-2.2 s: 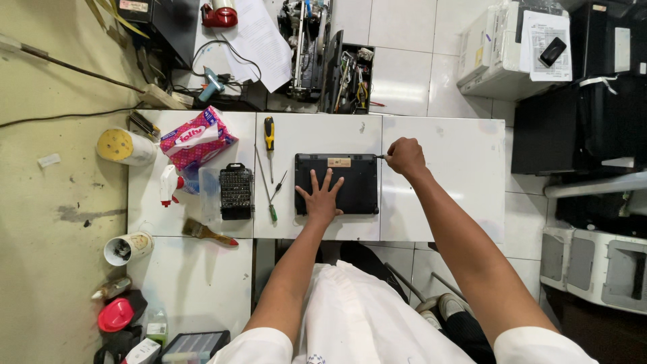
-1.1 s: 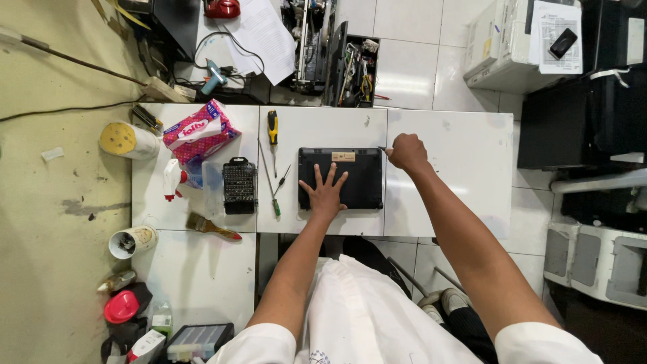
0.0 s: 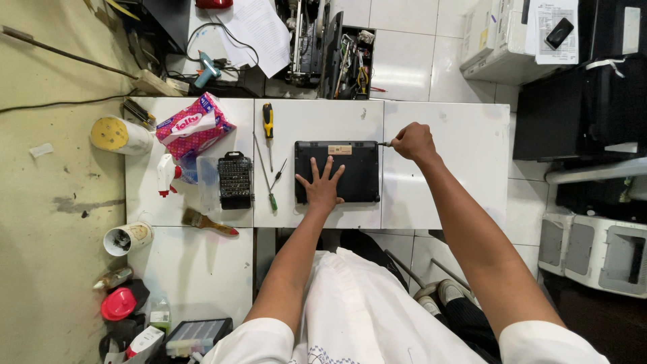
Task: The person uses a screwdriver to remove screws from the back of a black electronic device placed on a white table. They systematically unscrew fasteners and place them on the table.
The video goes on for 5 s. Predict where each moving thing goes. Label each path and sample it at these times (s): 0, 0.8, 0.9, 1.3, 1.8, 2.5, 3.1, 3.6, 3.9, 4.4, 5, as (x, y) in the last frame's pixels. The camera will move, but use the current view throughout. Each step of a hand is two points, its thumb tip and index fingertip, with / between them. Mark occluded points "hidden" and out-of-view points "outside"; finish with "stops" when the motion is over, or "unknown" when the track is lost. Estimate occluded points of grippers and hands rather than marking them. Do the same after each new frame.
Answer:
black precision screwdriver: (390, 144) (402, 150) (406, 152) (430, 156) (453, 172) (453, 174) (386, 163) (392, 172) (395, 195) (400, 200) (399, 199)
left hand: (342, 202)/(342, 168) (372, 167)/(357, 144) (382, 159)/(370, 139) (390, 162)/(389, 159) (399, 171)/(395, 168) (387, 161)/(388, 159) (310, 186)/(295, 171) (319, 191)/(295, 174) (319, 189)/(297, 175) (315, 186)/(299, 173) (313, 185)/(297, 173)
right hand: (397, 141)/(396, 140) (406, 147)/(408, 146) (412, 148)/(413, 146) (440, 153)/(441, 152) (464, 173)/(465, 171) (464, 175)/(463, 172) (390, 164)/(388, 162) (396, 172)/(395, 171) (403, 193)/(402, 192) (402, 201)/(402, 199) (402, 200)/(401, 198)

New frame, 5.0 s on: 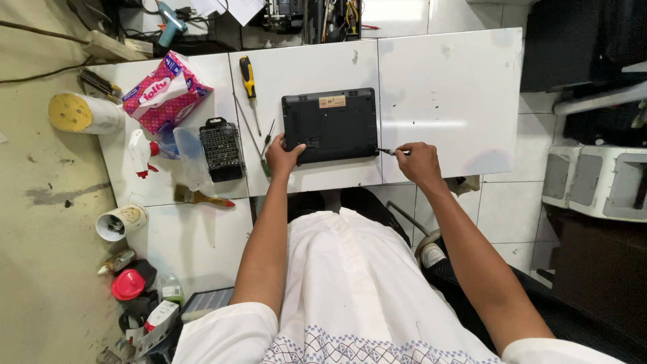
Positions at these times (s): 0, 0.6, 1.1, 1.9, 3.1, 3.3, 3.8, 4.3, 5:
black precision screwdriver: (396, 153) (377, 151) (380, 148) (377, 140) (376, 139) (380, 140) (377, 145) (380, 139) (376, 143)
left hand: (303, 146)/(284, 134) (334, 172)/(340, 132) (326, 156)/(340, 133) (322, 145)/(335, 126) (327, 155)/(334, 132) (325, 161)/(332, 135) stops
right hand: (399, 154)/(398, 152) (381, 152)/(385, 153) (385, 145)/(391, 151) (380, 139)/(387, 139) (378, 139)/(386, 141) (386, 144)/(388, 143) (375, 142)/(390, 144) (383, 136)/(395, 144) (383, 140)/(386, 144)

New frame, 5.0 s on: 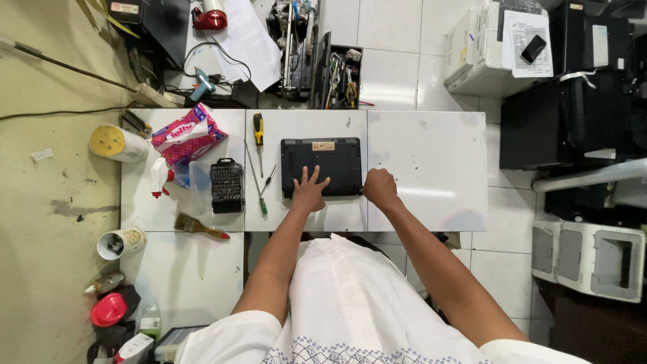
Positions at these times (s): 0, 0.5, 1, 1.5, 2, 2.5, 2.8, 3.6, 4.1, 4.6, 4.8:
right hand: (370, 186)/(372, 189) (367, 186)/(368, 186) (367, 180)/(378, 185) (370, 183)/(374, 184) (371, 185)/(367, 170) (371, 181)/(375, 182) (369, 186)/(378, 187) (373, 186)/(375, 190) (378, 187)/(376, 188) stops

